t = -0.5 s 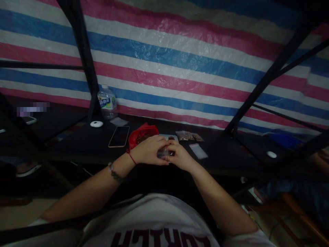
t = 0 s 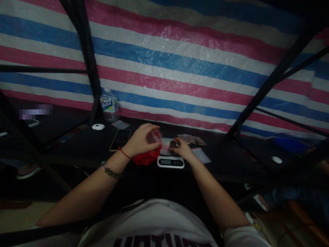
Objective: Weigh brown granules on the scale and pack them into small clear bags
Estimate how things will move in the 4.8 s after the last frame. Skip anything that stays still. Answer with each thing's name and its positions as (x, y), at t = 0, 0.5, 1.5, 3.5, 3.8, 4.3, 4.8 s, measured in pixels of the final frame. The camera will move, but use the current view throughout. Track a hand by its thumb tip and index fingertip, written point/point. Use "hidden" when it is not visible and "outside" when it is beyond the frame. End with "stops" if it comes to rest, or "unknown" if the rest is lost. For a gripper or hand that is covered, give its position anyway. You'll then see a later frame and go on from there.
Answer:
small clear zip bag: (155, 137) (157, 142) (154, 135) (176, 152) stops
small clear measuring cup: (174, 144) (168, 140) (172, 135) hidden hidden hidden hidden
left hand: (160, 144)/(160, 129) (163, 148)/(161, 137) (159, 136)/(157, 128) (122, 148)/(111, 150) unknown
right hand: (171, 148)/(174, 138) (166, 146)/(167, 137) (172, 140)/(169, 130) (178, 153)/(178, 153) stops

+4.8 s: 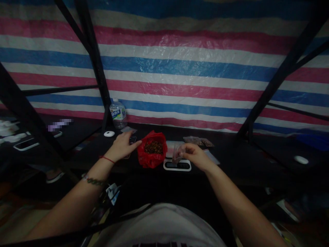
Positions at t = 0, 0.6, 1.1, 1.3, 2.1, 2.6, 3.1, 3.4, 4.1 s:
small clear zip bag: (177, 154) (158, 166) (148, 159) (144, 152) (143, 160) (144, 157) (140, 148) (136, 146) (141, 150)
small clear measuring cup: hidden (169, 146) (160, 147) (158, 148) (149, 149) (151, 151) (153, 146) hidden hidden
left hand: (142, 144)/(136, 132) (161, 167)/(166, 157) (153, 152)/(153, 146) (152, 154)/(150, 147) (142, 168)/(147, 165) (145, 164)/(150, 161) (146, 150)/(146, 147) (143, 144)/(140, 140) (144, 154)/(148, 148)
right hand: (179, 155)/(180, 154) (162, 169)/(161, 167) (155, 152)/(156, 153) (155, 144)/(153, 144) (152, 156)/(148, 154) (155, 157)/(148, 154) (153, 144)/(153, 147) (153, 158)/(151, 151) (154, 160)/(156, 159)

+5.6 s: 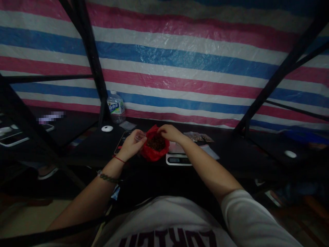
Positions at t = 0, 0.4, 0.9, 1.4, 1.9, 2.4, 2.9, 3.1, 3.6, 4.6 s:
small clear zip bag: (139, 141) (151, 138) (153, 144) (148, 141) (148, 139) (148, 141) (147, 140) (147, 140) (146, 139) (149, 142)
small clear measuring cup: hidden (177, 142) (161, 142) (157, 141) (157, 140) (158, 139) (156, 137) (157, 138) (157, 138) (154, 137)
left hand: (147, 139)/(145, 136) (152, 141)/(153, 138) (155, 149)/(153, 146) (153, 144)/(150, 141) (154, 141)/(152, 138) (153, 141)/(150, 139) (153, 139)/(149, 137) (154, 139)/(149, 138) (153, 137)/(148, 136) (151, 135)/(147, 136)
right hand: (162, 134)/(158, 134) (176, 143)/(173, 136) (162, 144)/(160, 144) (157, 148)/(154, 144) (156, 147)/(153, 139) (156, 146)/(153, 137) (156, 143)/(153, 131) (156, 143)/(152, 133) (156, 142)/(155, 134) (154, 139)/(156, 136)

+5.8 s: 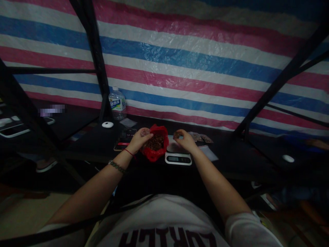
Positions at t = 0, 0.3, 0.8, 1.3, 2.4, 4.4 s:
small clear zip bag: (145, 133) (146, 135) (153, 139) (149, 133) (149, 136) (146, 134)
left hand: (153, 135)/(150, 132) (156, 137)/(152, 136) (159, 145)/(157, 138) (154, 141)/(151, 129) (153, 139)/(150, 137) (151, 137)/(147, 136)
right hand: (175, 139)/(175, 133) (176, 138)/(175, 131) (155, 142)/(154, 144) (150, 127)/(147, 128) (156, 139)/(153, 139) (153, 144)/(152, 144)

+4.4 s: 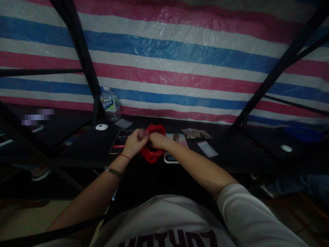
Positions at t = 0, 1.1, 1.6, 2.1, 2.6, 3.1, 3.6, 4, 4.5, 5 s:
left hand: (147, 138)/(144, 136) (148, 138)/(145, 137) (148, 139)/(145, 137) (148, 138)/(145, 136) (148, 138)/(145, 137) (148, 138)/(145, 137) (147, 138)/(144, 137) (148, 138)/(145, 137) (148, 138)/(145, 137) (152, 141)/(151, 135)
right hand: (150, 145)/(150, 144) (178, 133)/(175, 131) (178, 136)/(175, 135) (186, 129)/(184, 129) (186, 136)/(183, 135) (178, 131)/(175, 131) (177, 131)/(173, 131) (174, 142)/(175, 142) (157, 139)/(157, 139) (168, 127)/(163, 126)

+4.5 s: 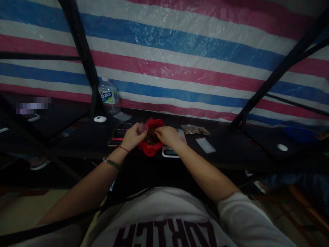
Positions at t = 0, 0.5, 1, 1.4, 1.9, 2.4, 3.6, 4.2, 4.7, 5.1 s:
small clear zip bag: (142, 128) (147, 131) (148, 132) (145, 130) (145, 130) (148, 132) (151, 132) (146, 140) (162, 162) (174, 148)
small clear measuring cup: (174, 134) (174, 134) (174, 134) (174, 134) (174, 134) (174, 132) (161, 127) (177, 135) hidden hidden
left hand: (146, 132)/(144, 130) (151, 135)/(150, 129) (152, 136)/(152, 131) (152, 135)/(149, 128) (152, 134)/(149, 128) (155, 136)/(152, 129) (158, 136)/(154, 129) (143, 126)/(158, 131) (167, 156)/(174, 157) (174, 158)/(174, 152)
right hand: (156, 133)/(155, 133) (167, 121)/(162, 120) (169, 131)/(168, 128) (156, 130)/(155, 131) (173, 132)/(177, 118) (172, 135)/(172, 130) (159, 134)/(154, 119) (175, 137)/(175, 126) (170, 157)/(170, 159) (176, 143)/(175, 133)

